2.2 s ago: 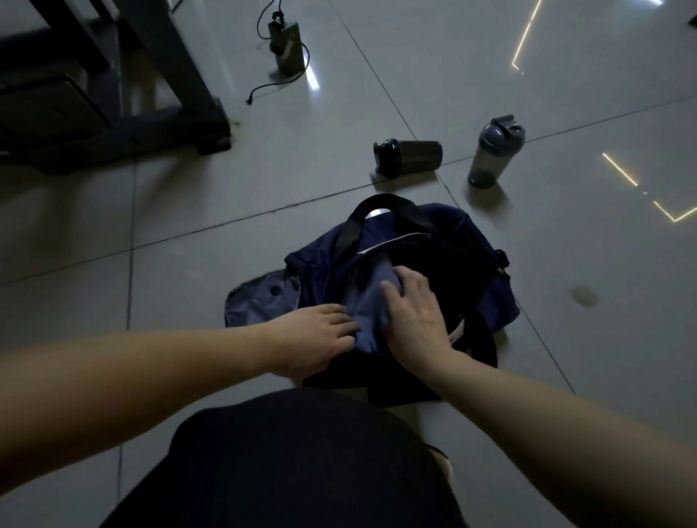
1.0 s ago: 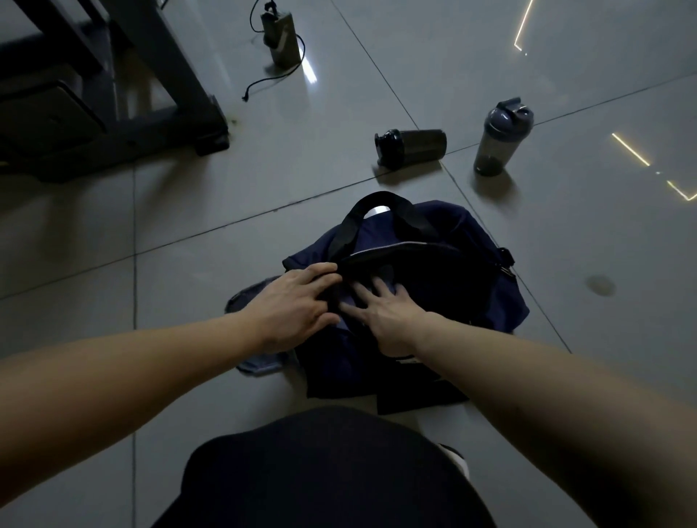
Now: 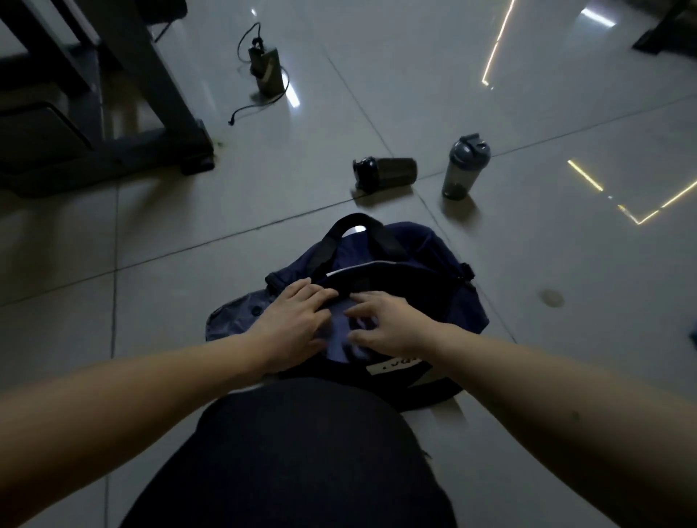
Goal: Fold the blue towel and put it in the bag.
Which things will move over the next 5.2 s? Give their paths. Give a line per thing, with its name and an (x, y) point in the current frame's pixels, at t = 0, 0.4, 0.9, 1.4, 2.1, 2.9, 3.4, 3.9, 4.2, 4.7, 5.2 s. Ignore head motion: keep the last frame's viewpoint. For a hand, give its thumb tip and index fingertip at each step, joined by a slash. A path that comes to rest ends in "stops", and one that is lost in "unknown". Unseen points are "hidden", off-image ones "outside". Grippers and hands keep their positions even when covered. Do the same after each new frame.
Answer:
blue towel: (342, 329) (359, 327) stops
navy duffel bag: (370, 310) (411, 274) stops
left hand: (323, 345)/(322, 324) (524, 292)/(531, 279) outside outside outside unknown
right hand: (347, 333)/(344, 309) (552, 306)/(554, 271) outside outside outside unknown

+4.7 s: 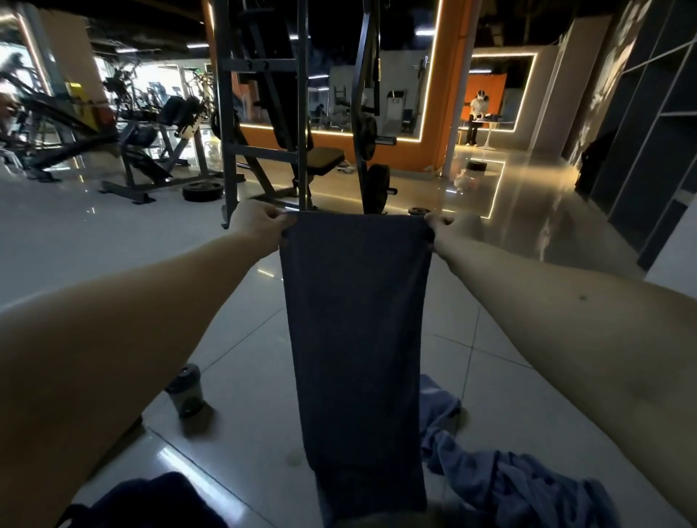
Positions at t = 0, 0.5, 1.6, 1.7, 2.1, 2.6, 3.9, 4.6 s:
blue towel: (357, 351) (368, 310) outside outside (366, 527) (367, 512) (351, 446) (355, 505)
left hand: (293, 214)/(291, 225) (283, 201)/(282, 222) (289, 521)/(279, 527) (289, 509)/(283, 515) (304, 457)/(299, 461) (319, 457)/(318, 456) (288, 402)/(284, 402) (287, 433)/(284, 429)
right hand: (427, 211)/(429, 223) (463, 193)/(464, 207) (432, 485)/(432, 489) (424, 476)/(423, 480) (404, 442)/(405, 447) (390, 443)/(391, 445) (433, 398)/(433, 398) (438, 415)/(437, 414)

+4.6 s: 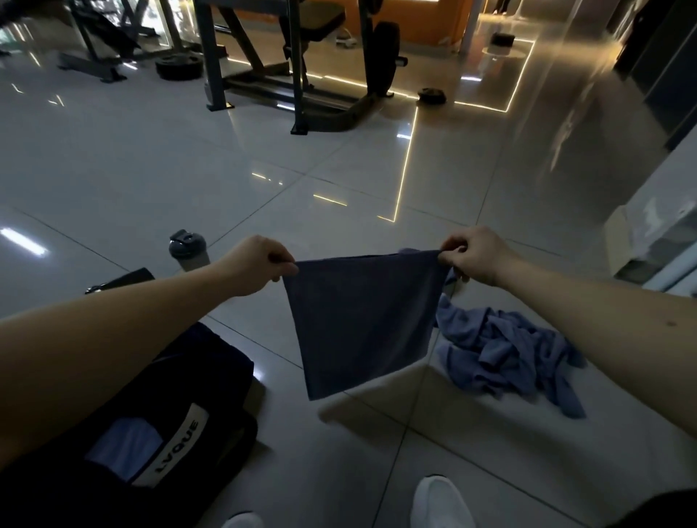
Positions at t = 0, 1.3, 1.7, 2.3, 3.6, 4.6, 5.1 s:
blue towel: (362, 318) (370, 373) (369, 385) (370, 318) (350, 262) (357, 380) (357, 384)
left hand: (295, 270)/(291, 268) (314, 407)/(315, 406) (316, 435)/(320, 431) (305, 292)/(302, 290) (282, 246)/(277, 238) (300, 396)/(302, 391) (293, 339)/(285, 348)
right hand: (443, 256)/(441, 255) (444, 389)/(450, 387) (442, 421)/(447, 418) (449, 285)/(451, 284) (426, 234)/(425, 240) (410, 376)/(413, 379) (397, 338)/(402, 346)

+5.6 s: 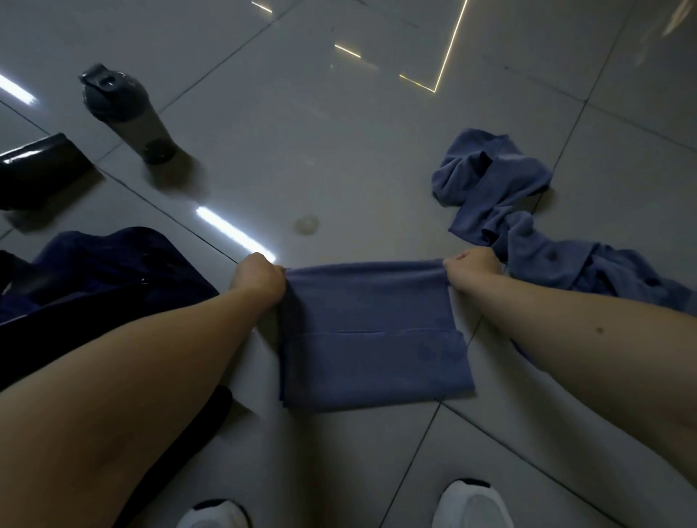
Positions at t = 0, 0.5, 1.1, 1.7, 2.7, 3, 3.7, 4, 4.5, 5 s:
blue towel: (372, 335) (373, 333) (373, 338) (369, 312) (369, 309) (366, 302) (362, 298) (362, 298) (354, 297) (352, 305)
left hand: (274, 269)/(272, 280) (320, 344)/(308, 322) (302, 346)/(305, 338) (292, 270)/(297, 264) (342, 339)/(340, 293) (360, 345)/(368, 309) (412, 365)/(406, 352) (410, 360)/(397, 363) (394, 359)/(395, 355) (383, 360)/(392, 345)
right hand: (448, 262)/(449, 268) (445, 340)/(439, 321) (460, 347)/(465, 349) (433, 267)/(443, 273) (425, 340)/(452, 336) (427, 348)/(439, 350) (424, 352)/(421, 355) (418, 330)/(423, 338) (451, 311)/(440, 331) (445, 321)/(431, 312)

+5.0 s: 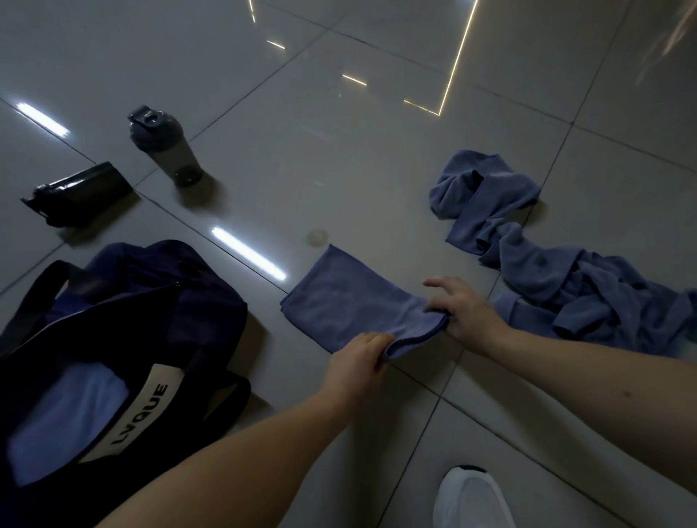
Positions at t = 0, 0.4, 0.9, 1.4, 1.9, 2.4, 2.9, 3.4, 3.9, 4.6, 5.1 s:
blue towel: (357, 307) (372, 323) (362, 319) (360, 322) (370, 316) (382, 318) (381, 320) (379, 317) (279, 234) (39, 362) (68, 391)
left hand: (386, 354)/(394, 342) (380, 374)/(377, 369) (326, 308)/(321, 306) (337, 307)/(319, 300) (342, 310)/(322, 308) (356, 316)/(326, 307) (354, 322)/(335, 318) (356, 316)/(349, 312) (280, 250)/(267, 229) (62, 385)/(27, 343) (87, 379)/(55, 361)
right hand: (443, 322)/(429, 313) (437, 336)/(432, 330) (379, 286)/(383, 282) (381, 282)/(386, 282) (377, 332)/(380, 315) (395, 331)/(416, 332) (376, 325)/(395, 324) (387, 322)/(404, 313) (303, 242)/(320, 215) (56, 366)/(54, 354) (88, 377)/(54, 386)

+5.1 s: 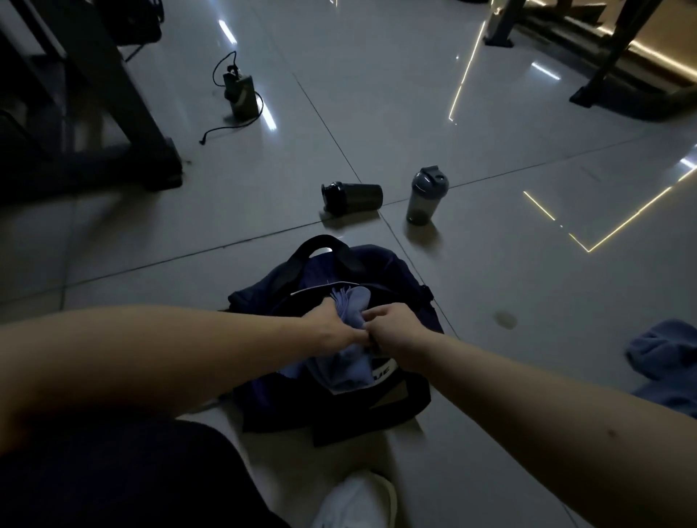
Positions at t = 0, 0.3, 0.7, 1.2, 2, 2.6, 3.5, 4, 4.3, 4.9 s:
blue towel: (348, 335) (348, 332) (357, 333) (374, 322) (385, 308) (396, 307) (393, 317) (393, 309) (394, 312) (389, 325)
navy duffel bag: (332, 343) (332, 343) (333, 337) (334, 330) (332, 333) (334, 332) stops
left hand: (372, 337)/(334, 307) (359, 330)/(333, 309) (359, 328)/(337, 288) (365, 309)/(362, 272) (394, 311)/(373, 272) (401, 331)/(398, 291) (400, 327)/(401, 301) (383, 330)/(395, 295) (386, 327)/(389, 289) (388, 337)/(392, 296)
right hand: (368, 335)/(351, 328) (366, 328)/(352, 318) (387, 323)/(370, 301) (404, 298)/(387, 266) (405, 314)/(396, 277) (427, 318)/(423, 301) (422, 307)/(409, 289) (422, 305)/(413, 275) (417, 297)/(415, 274) (409, 272)/(407, 274)

